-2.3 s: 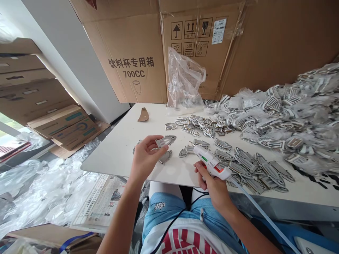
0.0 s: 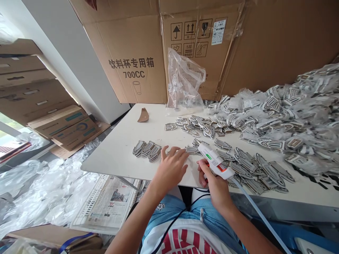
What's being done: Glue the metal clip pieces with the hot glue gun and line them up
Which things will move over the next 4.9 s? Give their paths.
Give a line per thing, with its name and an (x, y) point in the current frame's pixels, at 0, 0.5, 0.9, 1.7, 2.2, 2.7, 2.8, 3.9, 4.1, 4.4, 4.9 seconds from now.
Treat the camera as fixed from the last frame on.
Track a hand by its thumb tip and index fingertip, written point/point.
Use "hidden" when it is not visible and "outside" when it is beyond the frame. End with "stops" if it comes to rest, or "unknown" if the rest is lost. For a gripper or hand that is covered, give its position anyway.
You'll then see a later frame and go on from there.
white hot glue gun: (215, 162) (216, 161) (217, 161) (222, 161) (218, 161) (211, 164) (210, 164) (207, 165) stops
pointed metal clip piece: hidden hidden hidden (197, 161) (195, 163) (173, 147) (175, 147) (180, 151) stops
left hand: (185, 164)/(190, 157) (189, 165)/(194, 159) (191, 167)/(191, 164) (196, 168)/(195, 167) (202, 172)/(192, 159) (178, 146)/(172, 147) (179, 147)/(173, 148) (184, 150)/(180, 145) stops
right hand: (200, 160)/(199, 167) (200, 160)/(201, 168) (200, 160)/(202, 169) (206, 158)/(204, 164) (203, 160)/(202, 164) (197, 162)/(194, 171) (196, 163)/(193, 173) (193, 166)/(194, 178) (192, 166)/(195, 178) (193, 166)/(193, 176) (193, 166)/(196, 176)

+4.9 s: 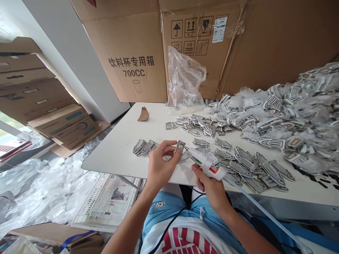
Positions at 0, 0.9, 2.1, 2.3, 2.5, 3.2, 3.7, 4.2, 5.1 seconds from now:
pointed metal clip piece: (179, 149) (176, 146) (173, 145) (175, 145) (177, 148) (181, 150) (178, 149) (174, 145) (168, 146)
left hand: (183, 150)/(179, 144) (180, 146)/(178, 144) (178, 144)/(176, 139) (179, 145)/(176, 141) (179, 147)/(175, 144) (184, 153)/(180, 146) (180, 151)/(180, 145) (175, 147)/(174, 140) (170, 147)/(172, 141)
right hand: (193, 165)/(196, 175) (192, 166)/(196, 172) (195, 165)/(197, 175) (195, 165)/(197, 176) (194, 166)/(197, 179) (194, 165)/(191, 178) (193, 165)/(191, 170) (193, 166)/(195, 171) (197, 161)/(197, 167)

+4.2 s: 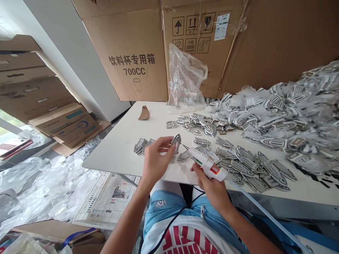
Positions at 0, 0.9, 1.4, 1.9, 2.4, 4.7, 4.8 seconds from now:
white hot glue gun: (208, 164) (212, 160) (213, 160) (212, 160) (212, 160) (216, 161) (216, 161)
pointed metal clip piece: (175, 143) (169, 144) (170, 146) hidden hidden (166, 149) (166, 149)
left hand: (176, 146)/(176, 139) (171, 145)/(173, 140) (174, 151)/(172, 141) (173, 154)/(174, 144) (172, 156)/(174, 146) (189, 167)/(195, 157) (187, 165)/(194, 154)
right hand: (195, 164)/(197, 169) (199, 160)/(198, 166) (198, 160)/(198, 166) (198, 160)/(198, 166) (198, 161)/(198, 166) (201, 158)/(202, 166) (201, 158)/(201, 165)

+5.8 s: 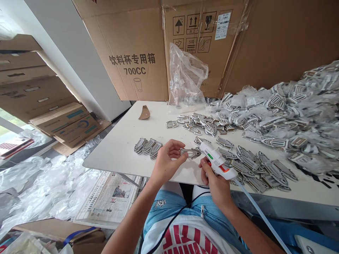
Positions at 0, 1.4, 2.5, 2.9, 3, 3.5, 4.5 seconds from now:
white hot glue gun: (218, 161) (210, 163) (206, 161) (208, 161) (208, 162) (209, 160) (207, 160)
pointed metal clip piece: (191, 153) (185, 147) (181, 144) (180, 143) (180, 143) (167, 140) (175, 149)
left hand: (189, 154)/(186, 148) (187, 151)/(184, 147) (178, 149)/(183, 147) (180, 147)/(179, 143) (181, 147)/(178, 143) (174, 142)/(171, 138) (176, 146)/(173, 140)
right hand: (202, 158)/(202, 167) (196, 162)/(200, 176) (194, 163)/(196, 166) (195, 164)/(197, 167) (196, 165)/(196, 168) (196, 161)/(197, 167) (195, 162)/(195, 170)

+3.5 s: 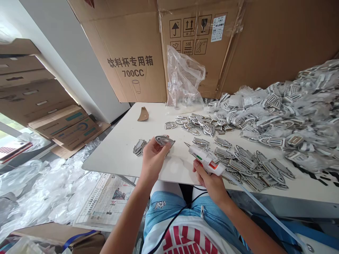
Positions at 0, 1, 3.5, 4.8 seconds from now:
white hot glue gun: (207, 160) (205, 160) (202, 161) (226, 165)
pointed metal clip piece: (165, 141) (173, 150) (175, 148) hidden
left hand: (172, 143)/(169, 139) (174, 147)/(172, 140) (177, 151)/(180, 144) (208, 172)/(211, 165)
right hand: (195, 162)/(196, 167) (194, 163)/(194, 171) (192, 164)/(196, 166) (209, 159)/(209, 180)

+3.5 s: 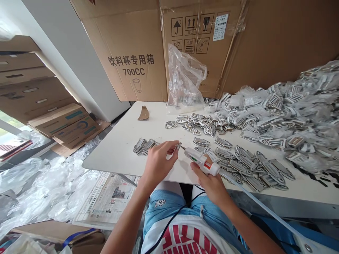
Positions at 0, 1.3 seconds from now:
white hot glue gun: (202, 161) (226, 166)
left hand: (177, 150)/(180, 144) (208, 172)/(211, 165)
right hand: (192, 164)/(196, 166) (209, 159)/(209, 180)

